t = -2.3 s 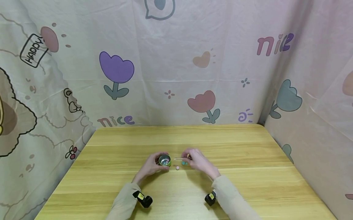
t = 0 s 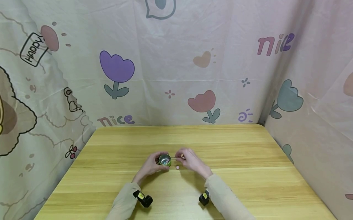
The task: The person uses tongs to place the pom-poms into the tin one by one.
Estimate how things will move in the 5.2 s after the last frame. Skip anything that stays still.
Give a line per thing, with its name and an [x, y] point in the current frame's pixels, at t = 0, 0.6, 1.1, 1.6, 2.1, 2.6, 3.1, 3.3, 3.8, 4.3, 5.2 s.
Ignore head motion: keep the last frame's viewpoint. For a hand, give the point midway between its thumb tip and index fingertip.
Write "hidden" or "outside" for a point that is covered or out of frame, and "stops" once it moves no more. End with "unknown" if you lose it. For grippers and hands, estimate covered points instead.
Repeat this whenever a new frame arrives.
small thin tongs: [174, 158] [184, 156] [192, 159] [191, 161] [191, 161] [191, 161] [191, 161] [191, 160] [189, 158] [184, 158] [174, 158]
small teal pom-pom: hidden [186, 163] [186, 163] [186, 163] [186, 163] [186, 163] [186, 163] [187, 163] [184, 160] [179, 159] [169, 159]
right hand: [172, 161] [183, 159] [191, 161] [190, 163] [190, 164] [189, 166] [190, 166] [190, 165] [188, 162] [182, 161] [173, 161]

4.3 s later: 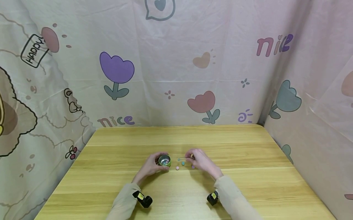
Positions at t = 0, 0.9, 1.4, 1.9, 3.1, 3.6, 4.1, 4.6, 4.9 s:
small thin tongs: [184, 158] [174, 158] [173, 158] [179, 158] [198, 163] stops
small teal pom-pom: [179, 159] [169, 159] hidden hidden hidden hidden hidden hidden hidden
right hand: [182, 161] [173, 161] [171, 161] [177, 161] [197, 166] stops

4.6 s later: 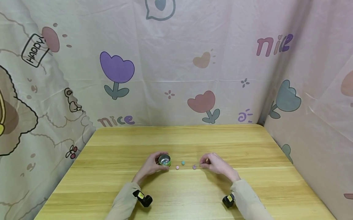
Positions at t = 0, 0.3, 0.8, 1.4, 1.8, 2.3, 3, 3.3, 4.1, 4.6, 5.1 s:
small thin tongs: [199, 165] [198, 164] [195, 161] [184, 157] [178, 156] [174, 157] [174, 156] [178, 156] [188, 160] stops
purple pom-pom: [195, 167] [194, 166] [190, 163] [179, 158] [173, 157] [169, 158] hidden hidden hidden hidden hidden
right hand: [198, 168] [197, 167] [194, 163] [182, 159] [175, 159] [171, 159] [172, 159] [176, 159] [187, 162] stops

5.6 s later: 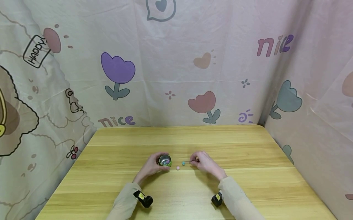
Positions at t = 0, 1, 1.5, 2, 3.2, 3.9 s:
small thin tongs: [188, 162] [188, 161] [186, 160] [183, 159] [175, 158] [174, 159]
teal pom-pom: [184, 163] [183, 162] [181, 160] [178, 160] [170, 159] hidden
right hand: [187, 165] [186, 163] [185, 162] [181, 161] [173, 161] [172, 162]

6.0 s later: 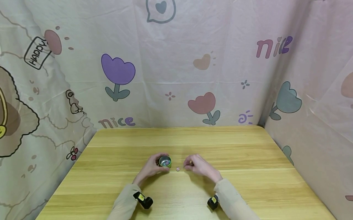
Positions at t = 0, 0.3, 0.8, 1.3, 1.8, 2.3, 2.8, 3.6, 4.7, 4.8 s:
small thin tongs: [183, 167] [183, 167] [182, 165] [182, 167] [182, 167] [182, 166] [182, 167] [181, 164] [176, 158] [178, 158]
right hand: [181, 170] [181, 170] [180, 167] [181, 169] [180, 169] [180, 168] [181, 170] [180, 166] [175, 161] [177, 161]

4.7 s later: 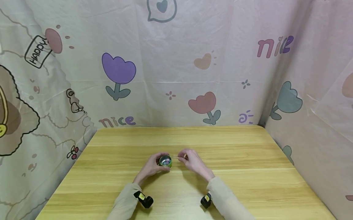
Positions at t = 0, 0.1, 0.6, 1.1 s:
small thin tongs: [176, 157] [179, 157] [192, 156] [194, 157]
right hand: [175, 160] [178, 160] [190, 158] [194, 160]

